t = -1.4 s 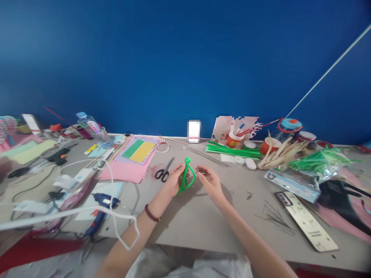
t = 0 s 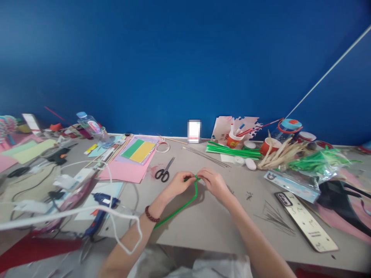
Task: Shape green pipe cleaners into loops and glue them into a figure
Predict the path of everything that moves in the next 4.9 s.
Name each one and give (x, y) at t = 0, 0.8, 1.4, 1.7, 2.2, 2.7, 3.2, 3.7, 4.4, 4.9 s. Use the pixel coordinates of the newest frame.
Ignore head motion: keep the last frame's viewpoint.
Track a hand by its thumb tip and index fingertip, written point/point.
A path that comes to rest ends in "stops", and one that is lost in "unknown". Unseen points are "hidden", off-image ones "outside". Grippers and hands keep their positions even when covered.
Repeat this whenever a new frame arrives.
left hand: (197, 178)/(197, 182) (196, 175)/(197, 178) (196, 175)/(196, 171) (194, 176)/(196, 174) (194, 177)/(199, 179) (194, 177)/(197, 177) stops

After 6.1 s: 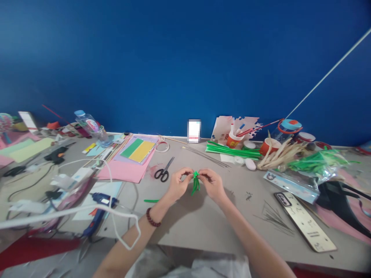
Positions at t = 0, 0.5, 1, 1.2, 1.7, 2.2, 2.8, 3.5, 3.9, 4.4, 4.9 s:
green pipe cleaner figure: (196, 179) (196, 178) (196, 178) (197, 176) (194, 176) (196, 172) (197, 172) (197, 171) (197, 172) (195, 174) (198, 171)

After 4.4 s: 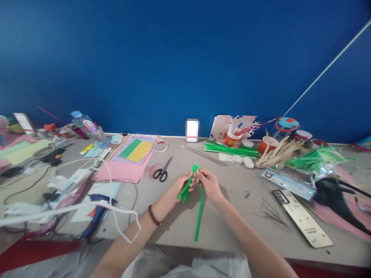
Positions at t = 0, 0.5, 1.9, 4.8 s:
blue hot glue gun: (102, 203) (102, 203) (102, 203) (110, 206)
right hand: (197, 172)/(195, 175) (197, 172)/(196, 173) (196, 174)/(194, 174) (101, 239)/(101, 226)

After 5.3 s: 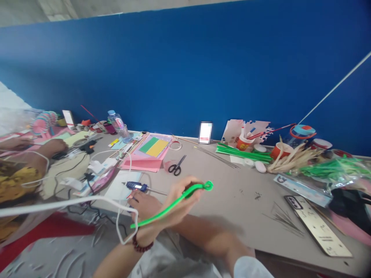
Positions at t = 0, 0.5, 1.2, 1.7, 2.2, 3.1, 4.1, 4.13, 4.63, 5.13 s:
green pipe cleaner figure: (198, 188) (203, 164) (210, 165) (209, 167) (208, 169) (212, 173) stops
left hand: (203, 190)/(203, 189) (207, 166)/(204, 167) (212, 167)/(211, 169) (209, 169)/(210, 170) (205, 169)/(210, 168) (207, 171)/(210, 172) (209, 171)/(211, 171) stops

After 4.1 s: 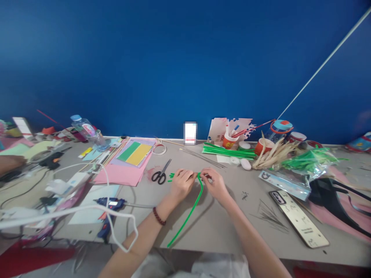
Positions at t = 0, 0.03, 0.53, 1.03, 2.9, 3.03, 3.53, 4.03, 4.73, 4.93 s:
green pipe cleaner figure: (199, 179) (199, 179) (199, 178) (199, 178) (194, 177) (195, 178) (192, 175) (193, 176) (194, 180) (194, 181)
right hand: (202, 175)/(201, 178) (202, 175)/(201, 178) (204, 173)/(202, 170) (200, 176)/(198, 174) (197, 179)/(198, 178) (196, 179)/(197, 180) (200, 176)/(201, 176) (200, 178)/(199, 178) (202, 181)/(197, 182) (202, 181)/(197, 181)

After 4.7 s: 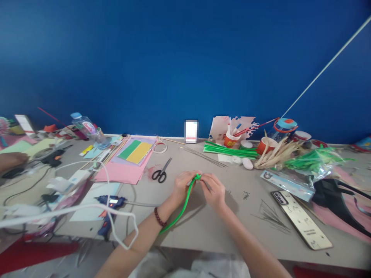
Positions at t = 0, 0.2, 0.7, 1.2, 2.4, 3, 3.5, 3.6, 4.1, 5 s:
green pipe cleaner figure: (195, 179) (195, 180) (196, 180) (195, 179) (194, 172) (194, 176) (194, 172) (193, 172) (194, 174) (195, 177)
left hand: (196, 180)/(201, 174) (196, 181)/(201, 174) (196, 180)/(202, 174) (196, 179)/(201, 174) (198, 174)/(195, 180) (198, 179)/(198, 184) (198, 177)/(197, 183) (198, 178)/(197, 184) (199, 179)/(199, 184) (198, 177)/(198, 177)
right hand: (203, 180)/(198, 181) (203, 180)/(198, 180) (203, 179)/(197, 179) (202, 179)/(198, 179) (205, 174)/(202, 172) (204, 176)/(200, 181) stops

